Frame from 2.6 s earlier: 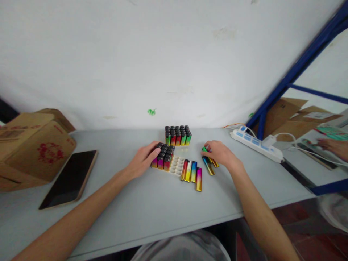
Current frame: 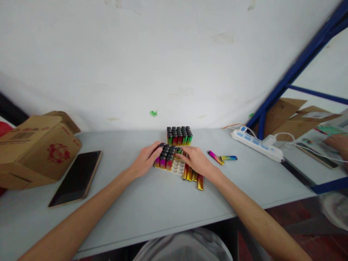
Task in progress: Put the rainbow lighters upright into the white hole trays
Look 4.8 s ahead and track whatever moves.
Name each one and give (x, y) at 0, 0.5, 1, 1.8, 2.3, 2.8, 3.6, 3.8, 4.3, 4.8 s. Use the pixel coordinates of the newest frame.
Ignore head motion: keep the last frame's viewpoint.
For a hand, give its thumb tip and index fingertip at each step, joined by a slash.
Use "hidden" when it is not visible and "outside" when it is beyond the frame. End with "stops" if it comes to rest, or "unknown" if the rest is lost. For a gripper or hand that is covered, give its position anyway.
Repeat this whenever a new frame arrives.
magenta-gold lighter: (200, 181) (200, 181) (200, 181) (191, 151) (193, 149) (196, 147) (194, 150) (193, 148) (185, 154) (179, 154)
right hand: (176, 155)/(179, 156) (187, 177)/(184, 157) (198, 193)/(189, 155) (194, 161)/(186, 146) (188, 148)/(186, 143) (185, 145)/(196, 154) (187, 148)/(192, 157) (185, 146)/(189, 153) (183, 151)/(186, 156) (177, 158)/(185, 162)

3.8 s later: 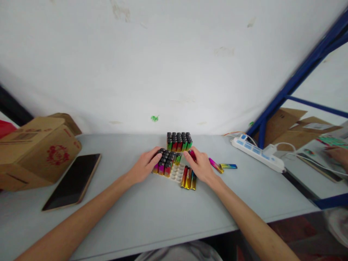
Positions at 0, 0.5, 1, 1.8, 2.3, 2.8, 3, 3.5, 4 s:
magenta-gold lighter: (192, 155) (184, 160) (178, 160) stops
blue-gold lighter: (229, 166) (229, 166) (229, 166) (222, 168) (218, 170) (202, 141) (194, 151) (195, 151) (193, 157)
right hand: (185, 153)/(188, 159) (182, 157)/(185, 162) (176, 164)/(184, 168) (219, 170)/(213, 163) (219, 172)/(214, 169) (201, 135)/(199, 135) (190, 142)/(187, 145) (187, 146)/(193, 161) (190, 149)/(192, 163)

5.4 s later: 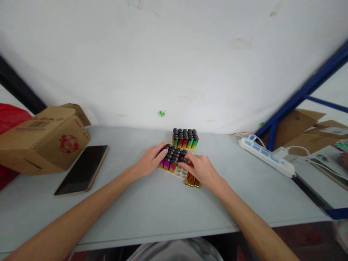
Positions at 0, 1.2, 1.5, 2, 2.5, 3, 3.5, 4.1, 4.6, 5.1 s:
blue-gold lighter: (197, 182) (205, 156) (203, 152) (204, 153) (201, 156) (202, 157) (191, 163) (182, 165) stops
right hand: (177, 163)/(185, 165) (202, 156)/(198, 146) (200, 148)/(199, 138) (199, 142)/(201, 157) (197, 145)/(202, 162) (198, 145)/(201, 162) (188, 158)/(192, 163) (179, 163)/(188, 168) (177, 165)/(183, 165) (178, 166)/(183, 163)

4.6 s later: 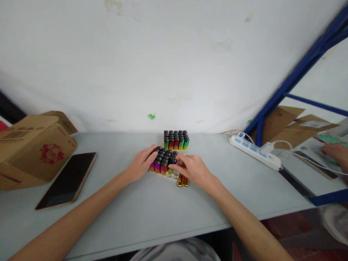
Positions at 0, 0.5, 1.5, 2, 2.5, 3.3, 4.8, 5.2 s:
magenta-gold lighter: hidden hidden (198, 149) (194, 154) (192, 155) (186, 160) (167, 170) (167, 170)
silver-gold lighter: (186, 181) (186, 181) (186, 181) (186, 181) (186, 181) (186, 181) (189, 171) (193, 159)
left hand: (159, 152)/(163, 153) (159, 151)/(163, 152) (160, 152)/(163, 154) (159, 152)/(162, 155) (160, 154)/(163, 153) (166, 173)/(165, 147) (159, 177)/(158, 159) (158, 177)/(157, 159)
right hand: (168, 167)/(175, 167) (169, 169)/(175, 165) (194, 152)/(196, 157) (184, 150)/(194, 162) (182, 152)/(192, 163) (179, 161)/(185, 167) (185, 175)/(188, 163) (188, 155)/(188, 145)

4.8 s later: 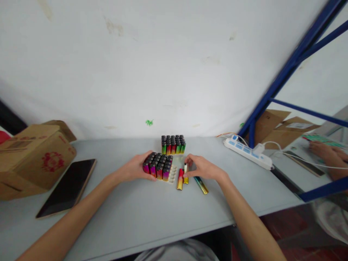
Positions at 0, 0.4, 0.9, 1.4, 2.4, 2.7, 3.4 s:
silver-gold lighter: (186, 173) (189, 161) (189, 150) (190, 153) (181, 160) (176, 162) (175, 163)
right hand: (183, 178)/(185, 165) (185, 158)/(185, 148) (183, 149)/(183, 155) (184, 153)/(192, 161) (178, 155)/(185, 164) (173, 160)/(179, 166) (194, 177)/(194, 168)

